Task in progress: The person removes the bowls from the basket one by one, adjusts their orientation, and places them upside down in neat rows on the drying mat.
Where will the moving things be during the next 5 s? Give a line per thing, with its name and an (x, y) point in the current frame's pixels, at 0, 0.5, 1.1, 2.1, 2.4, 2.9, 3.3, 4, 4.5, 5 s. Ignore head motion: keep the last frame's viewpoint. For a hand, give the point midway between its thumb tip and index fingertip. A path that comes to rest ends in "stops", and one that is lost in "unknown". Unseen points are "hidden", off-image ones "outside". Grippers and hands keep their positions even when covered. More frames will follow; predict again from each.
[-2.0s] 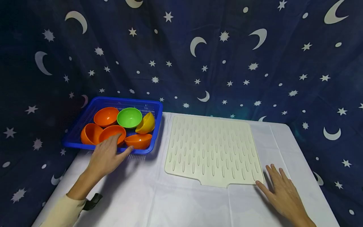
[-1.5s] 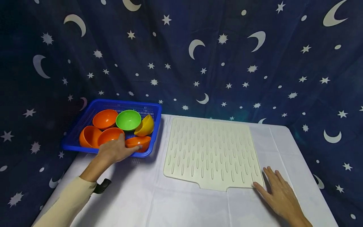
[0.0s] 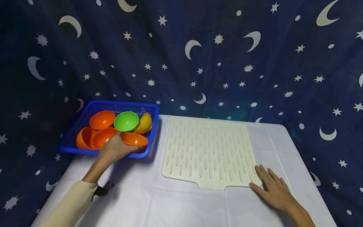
orange plastic bowl: (134, 141) (131, 139) (132, 136) (145, 135) (147, 135) (152, 132) (158, 132) (166, 131) (174, 132) (179, 134)
left hand: (132, 141) (128, 140) (129, 137) (141, 136) (144, 136) (149, 134) (153, 133) (162, 132) (170, 132) (175, 135)

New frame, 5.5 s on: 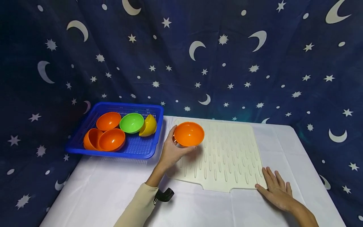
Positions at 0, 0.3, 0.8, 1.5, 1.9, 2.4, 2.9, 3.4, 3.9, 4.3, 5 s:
orange plastic bowl: (189, 134) (195, 137) (200, 141) (205, 141) (211, 142) (219, 142) (226, 143) (234, 143) (238, 135) (241, 130) (242, 133)
left hand: (186, 135) (193, 138) (198, 141) (203, 142) (209, 142) (217, 143) (225, 143) (233, 144) (234, 135) (236, 136) (241, 143)
right hand: (261, 176) (261, 177) (261, 177) (261, 177) (261, 178) (252, 155) (243, 144) (246, 141) (251, 132) (256, 131) (254, 137)

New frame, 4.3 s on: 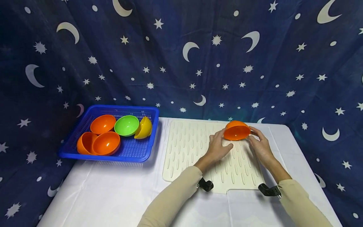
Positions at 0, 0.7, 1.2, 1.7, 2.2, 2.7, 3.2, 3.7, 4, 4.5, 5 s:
left hand: (232, 136) (236, 144) (236, 151) (236, 152) (236, 152) (235, 151) (236, 153) (234, 154) (229, 155) (218, 159) (205, 158)
right hand: (251, 131) (250, 137) (248, 140) (248, 142) (248, 143) (244, 145) (242, 149) (248, 152) (246, 157) (248, 166) (254, 172)

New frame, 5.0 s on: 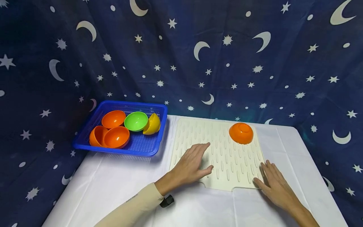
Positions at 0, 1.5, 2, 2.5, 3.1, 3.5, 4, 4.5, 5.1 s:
orange plastic bowl: (98, 136) (98, 136) (98, 136) (101, 134) (100, 133) (99, 133) (97, 132) (93, 126) (101, 125)
left hand: (212, 155) (153, 139) (124, 129) (102, 131) unknown
right hand: (261, 171) (264, 179) stops

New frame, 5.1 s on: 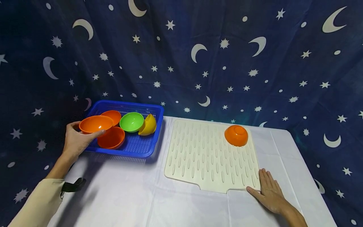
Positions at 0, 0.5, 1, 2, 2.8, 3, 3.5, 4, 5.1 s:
orange plastic bowl: (96, 125) (108, 125) (118, 127) (145, 132) (160, 133) (166, 136) (178, 143) (184, 145) (194, 137)
left hand: (90, 125) (102, 127) (112, 129) (139, 133) (154, 135) (160, 138) (173, 145) (181, 148) (189, 138)

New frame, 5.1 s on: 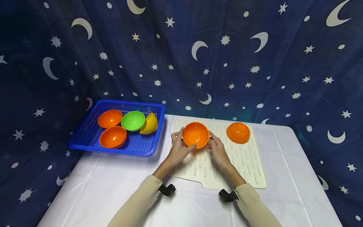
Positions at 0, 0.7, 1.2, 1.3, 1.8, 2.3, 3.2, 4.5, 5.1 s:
orange plastic bowl: (196, 136) (200, 128) (208, 125) (207, 126) (209, 129) stops
left hand: (191, 136) (197, 131) (201, 131) (201, 132) (203, 135) (205, 138) (207, 148) (190, 154) (160, 141)
right hand: (211, 135) (216, 131) (218, 132) (217, 133) (217, 138) (216, 141) (216, 142) (242, 173) (261, 178)

